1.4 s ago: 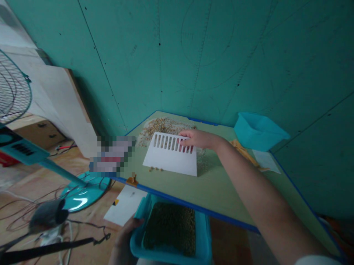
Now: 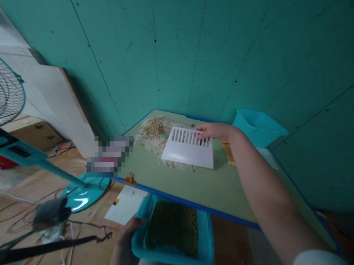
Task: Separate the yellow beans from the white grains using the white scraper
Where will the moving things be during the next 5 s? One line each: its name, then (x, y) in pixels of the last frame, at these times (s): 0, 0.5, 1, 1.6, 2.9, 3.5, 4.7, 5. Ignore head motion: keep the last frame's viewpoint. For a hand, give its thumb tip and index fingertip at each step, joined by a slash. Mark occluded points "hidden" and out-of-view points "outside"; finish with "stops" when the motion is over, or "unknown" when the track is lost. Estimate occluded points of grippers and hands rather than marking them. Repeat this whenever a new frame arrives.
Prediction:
white slotted scraper: (189, 147) (186, 151) (183, 157) (179, 164) (181, 170) (190, 174) (212, 106) (211, 104)
teal plastic basin with beans: (173, 230) (173, 230) (174, 231) (176, 232) (189, 238) (192, 247) (169, 224) (164, 222)
left hand: (147, 219)/(148, 205) (147, 220)/(148, 201) (147, 219)/(148, 200) (149, 219)/(150, 200) (157, 221)/(161, 204) (162, 224)/(166, 205) (135, 212)/(134, 203) (138, 218)/(130, 201)
right hand: (196, 140)/(196, 139) (192, 143)/(191, 142) (191, 148)/(188, 147) (188, 156)/(187, 151) (187, 160)/(187, 158) (200, 167)/(200, 163) (226, 97)/(226, 103) (225, 97)/(225, 102)

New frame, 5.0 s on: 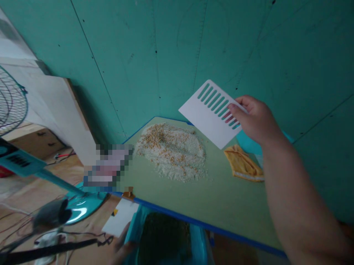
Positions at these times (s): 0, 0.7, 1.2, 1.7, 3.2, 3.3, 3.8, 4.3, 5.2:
white slotted scraper: (213, 114) (205, 123) (205, 140) (207, 152) (202, 155) (201, 148) (193, 158) (190, 163) (189, 162)
teal plastic basin with beans: (166, 239) (156, 255) (163, 264) (165, 261) (164, 257) (163, 255) (160, 257) (165, 257) (164, 255)
left hand: (138, 235)/(130, 215) (127, 248)/(134, 234) (131, 256)/(137, 245) (131, 255)/(133, 253) (135, 245)/(142, 229) (136, 242)/(141, 228) (134, 239)/(136, 224) (136, 242)/(132, 230) (135, 239)/(134, 236)
right hand: (228, 107)/(228, 112) (218, 117)/(219, 121) (211, 129)/(214, 132) (210, 139)/(212, 141) (205, 140)/(206, 142) (205, 135)/(208, 136) (199, 143)/(201, 145) (193, 148)/(196, 151) (193, 148)/(195, 150)

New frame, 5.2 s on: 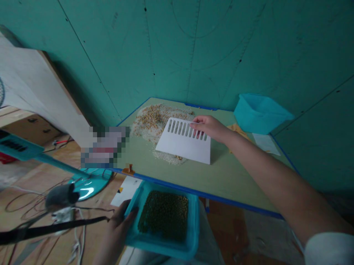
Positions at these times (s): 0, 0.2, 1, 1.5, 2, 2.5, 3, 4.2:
white slotted scraper: (185, 140) (183, 142) (180, 147) (178, 152) (178, 151) (179, 151) (176, 156) (187, 129)
right hand: (189, 126)/(192, 128) (187, 128)/(190, 130) (183, 132)/(186, 135) (180, 136)/(183, 138) (181, 135)/(183, 138) (182, 135)/(184, 137) (178, 139)/(181, 141) (203, 124)/(201, 120)

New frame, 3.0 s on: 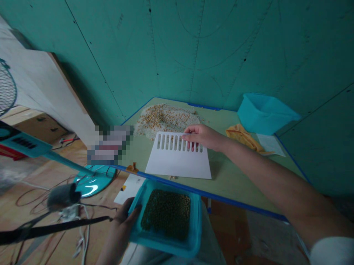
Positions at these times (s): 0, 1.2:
white slotted scraper: (179, 155) (191, 129)
right hand: (181, 138)/(184, 140) (206, 123)/(205, 120)

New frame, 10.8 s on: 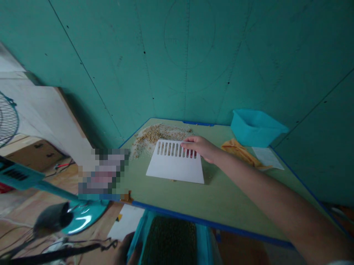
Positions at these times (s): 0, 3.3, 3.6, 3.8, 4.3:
white slotted scraper: (176, 161) (176, 179) (177, 181) (176, 186) (173, 188)
right hand: (181, 146)/(182, 148) (178, 163)/(183, 164) (179, 164)/(183, 164) (181, 170)/(185, 168) (181, 176)/(184, 171)

